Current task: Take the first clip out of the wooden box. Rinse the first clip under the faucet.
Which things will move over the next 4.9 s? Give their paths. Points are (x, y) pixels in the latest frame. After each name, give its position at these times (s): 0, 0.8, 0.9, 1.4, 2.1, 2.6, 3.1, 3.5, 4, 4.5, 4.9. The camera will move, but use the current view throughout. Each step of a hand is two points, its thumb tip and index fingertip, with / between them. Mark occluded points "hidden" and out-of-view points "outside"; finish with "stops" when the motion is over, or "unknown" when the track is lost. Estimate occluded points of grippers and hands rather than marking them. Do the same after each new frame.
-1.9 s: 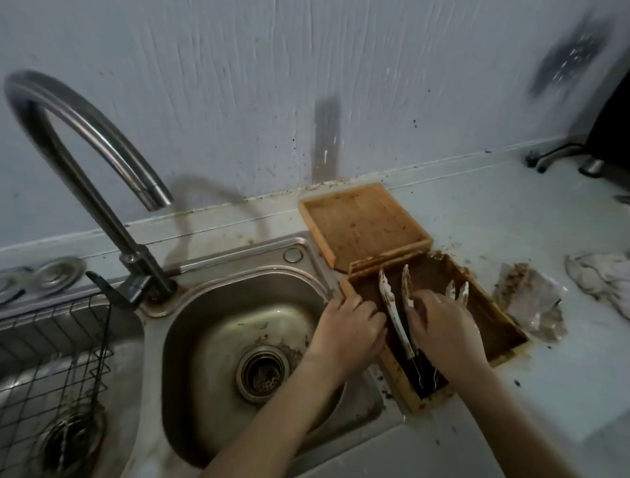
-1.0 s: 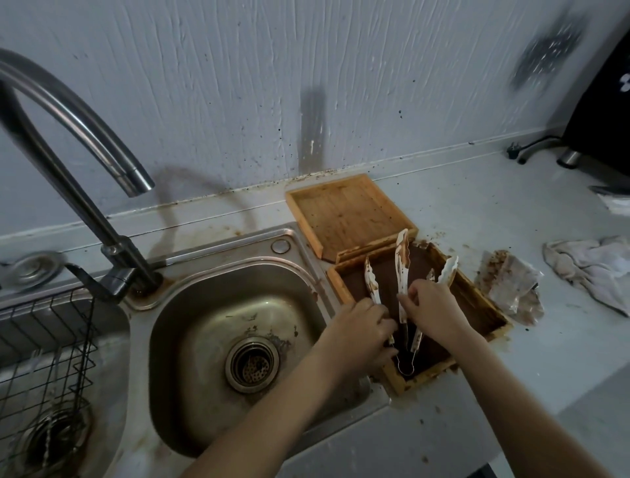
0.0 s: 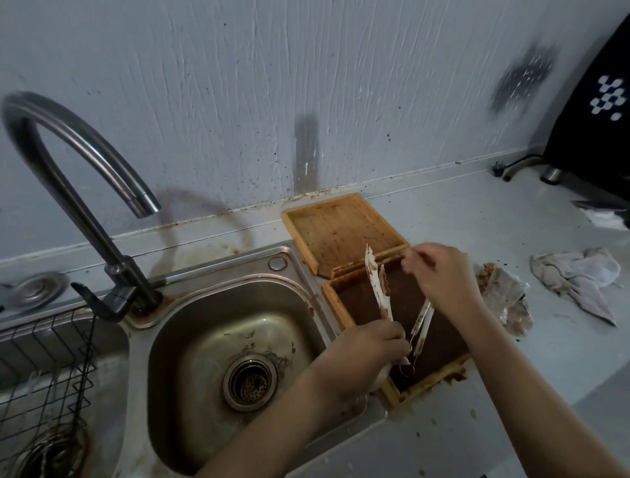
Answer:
white-tipped metal tongs (clip): (384, 307) (263, 238) (246, 238) (201, 257) (194, 271) (197, 268) (195, 271) (173, 286) (153, 283) (154, 255) (162, 260)
left hand: (396, 355)/(404, 354) (265, 303)/(273, 299) (247, 301)/(255, 292) (95, 282)/(76, 268) (98, 301)/(89, 298) (94, 306)/(87, 302) (105, 307)/(89, 296) (193, 297)/(205, 289) (178, 284)/(186, 282) (175, 273)/(180, 277) (183, 280)/(191, 283)
right hand: (406, 251)/(401, 256) (276, 257)/(257, 254) (259, 255)/(237, 255) (228, 261)/(208, 269) (228, 265)/(210, 284) (231, 267)/(214, 283) (232, 269)/(213, 283) (205, 286)/(181, 294) (251, 274)/(237, 279) (179, 301)/(178, 293) (185, 300)/(182, 307)

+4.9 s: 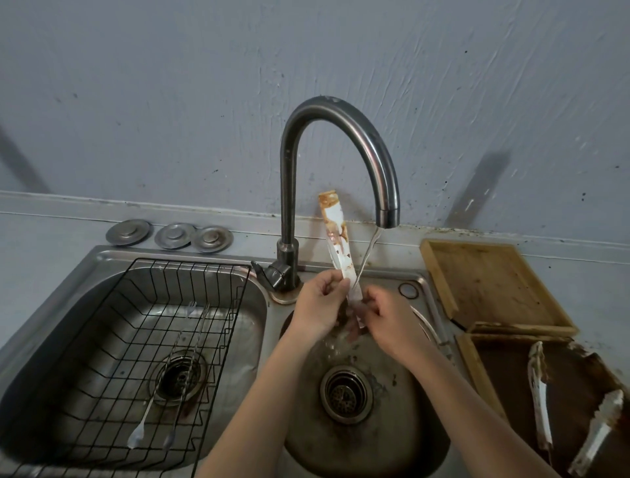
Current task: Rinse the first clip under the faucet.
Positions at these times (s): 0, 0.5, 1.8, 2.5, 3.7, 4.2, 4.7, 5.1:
white-tipped metal tongs (clip): (343, 258) (346, 254) (325, 277) (357, 311) (393, 326) (392, 323) (401, 306) (395, 301)
left hand: (347, 281)/(356, 287) (349, 276)/(358, 278) (336, 290)/(354, 293) (340, 300)/(370, 314) (350, 317)/(354, 329) (332, 311)/(344, 320) (344, 289)/(344, 289) (336, 276)/(344, 278)
right hand: (348, 301)/(348, 308) (358, 298)/(354, 312) (352, 296)/(350, 307) (389, 320)/(388, 329) (427, 341)/(429, 351) (430, 343)/(429, 351) (435, 344)/(418, 328) (422, 344)/(412, 321)

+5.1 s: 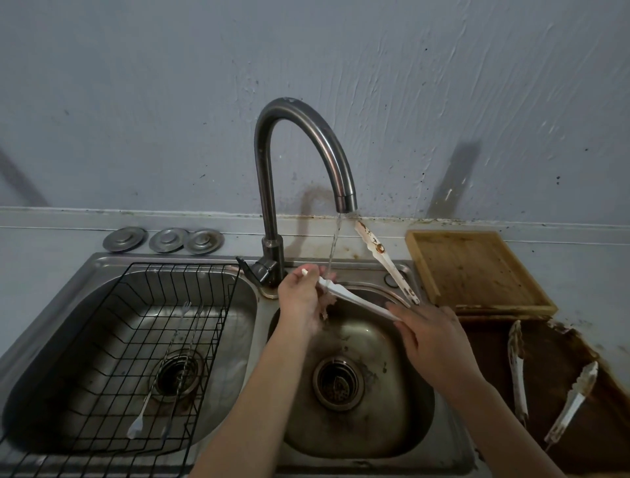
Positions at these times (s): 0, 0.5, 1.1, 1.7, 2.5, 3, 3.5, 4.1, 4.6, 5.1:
white-tipped metal tongs (clip): (372, 286) (341, 282) (364, 289) (368, 290) (369, 291) (371, 288) (363, 295) (361, 282) (362, 267) (323, 262)
left hand: (316, 266)/(323, 268) (297, 263)/(277, 255) (298, 281)/(309, 280) (317, 290)/(318, 285) (333, 292)/(327, 278) (333, 279)/(334, 275) (322, 262)/(323, 257) (309, 266)/(314, 262) (333, 280)/(331, 276) (334, 295)/(338, 282)
right hand: (399, 325)/(389, 304) (347, 301)/(364, 306) (374, 314)/(395, 320) (379, 313)/(402, 319) (372, 319)/(392, 328) (361, 319)/(380, 333) (366, 320)/(368, 333) (403, 300)/(386, 290) (388, 268)/(391, 273) (343, 291)/(334, 295)

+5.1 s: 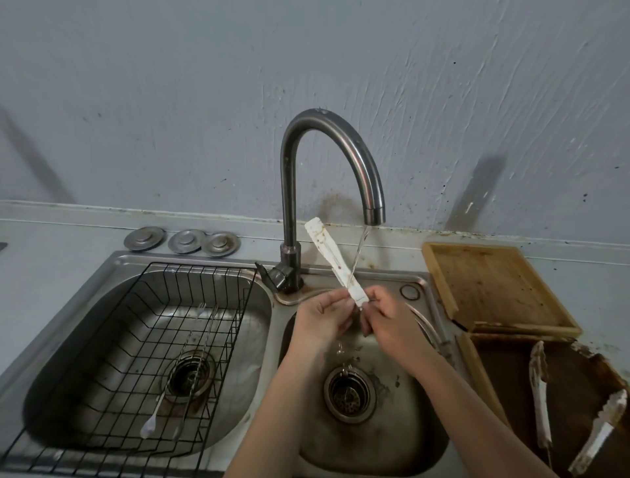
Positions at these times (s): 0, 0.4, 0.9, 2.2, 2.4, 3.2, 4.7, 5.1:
white-tipped metal tongs (clip): (343, 272) (335, 289) (344, 302) (353, 280) (353, 283) (327, 273) (361, 318) (369, 324)
left hand: (353, 305)/(357, 293) (342, 304)/(349, 305) (354, 305)/(359, 305) (366, 303)/(362, 296) (349, 293)/(360, 296) (336, 280)/(340, 281) (333, 307)/(358, 320) (329, 305)/(348, 321)
right hand: (363, 302)/(353, 306) (352, 303)/(354, 313) (370, 300)/(369, 315) (372, 315)/(354, 290) (375, 309)/(361, 296) (351, 294)/(347, 308) (376, 328)/(387, 329) (388, 341)/(398, 338)

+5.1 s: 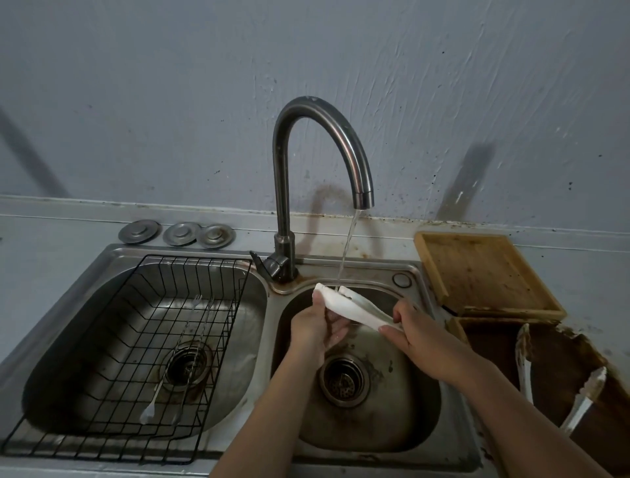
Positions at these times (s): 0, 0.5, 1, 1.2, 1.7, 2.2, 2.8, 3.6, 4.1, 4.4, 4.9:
white-tipped metal tongs (clip): (361, 309) (369, 303) (376, 295) (372, 291) (359, 272) (340, 255) (351, 271) (381, 290) (374, 293) (369, 294) (355, 292)
left hand: (322, 292)/(340, 307) (314, 288)/(338, 303) (316, 279)/(329, 291) (342, 288)/(333, 284) (310, 259)/(301, 248) (309, 238)/(301, 224) (324, 257)/(319, 248) (345, 273)/(336, 287) (331, 283)/(341, 296) (338, 278)/(353, 274) (360, 280)/(361, 288)
right hand: (379, 323)/(389, 321) (378, 320)/(390, 293) (382, 321)/(399, 278) (382, 319)/(400, 280) (360, 300)/(387, 274) (319, 267)/(357, 264) (342, 269)/(378, 277) (379, 327)/(394, 297) (378, 321)/(388, 306) (379, 333)/(383, 306) (358, 329)/(357, 329)

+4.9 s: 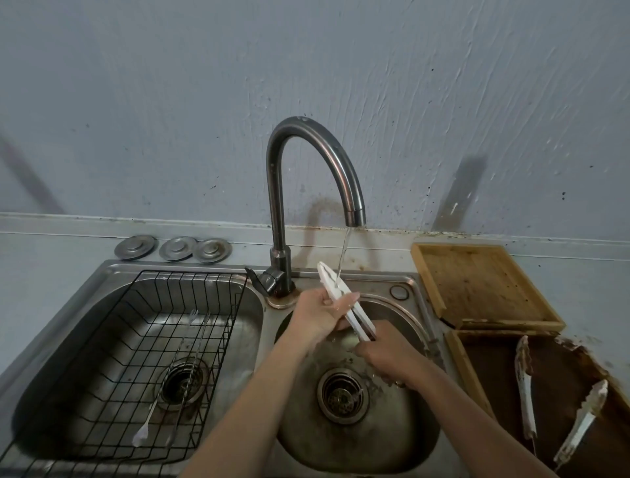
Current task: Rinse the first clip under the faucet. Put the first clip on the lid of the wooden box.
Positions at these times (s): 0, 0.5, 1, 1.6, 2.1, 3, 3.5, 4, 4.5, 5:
white-tipped metal tongs (clip): (350, 307) (357, 323) (355, 315) (339, 296) (331, 298) (339, 311) (345, 316) (358, 376) (382, 383) (501, 294)
metal faucet lever handle: (257, 282) (257, 282) (257, 282) (257, 282) (257, 282) (262, 278) (261, 266) stops
left hand: (356, 295)/(357, 304) (363, 301)/(361, 295) (359, 281)/(361, 291) (316, 301)/(335, 305) (312, 310)/(334, 315) (266, 282)/(256, 273) (273, 282)/(256, 264) (275, 287)/(259, 264) (289, 290)/(252, 270) (422, 302)/(427, 299)
right hand: (355, 345)/(354, 346) (353, 367)/(354, 363) (343, 352)/(350, 352) (351, 273)/(347, 252) (334, 269)/(333, 253) (353, 309)/(344, 345) (362, 334)/(370, 345) (374, 375)/(372, 374) (406, 381)/(389, 362) (492, 298)/(507, 301)

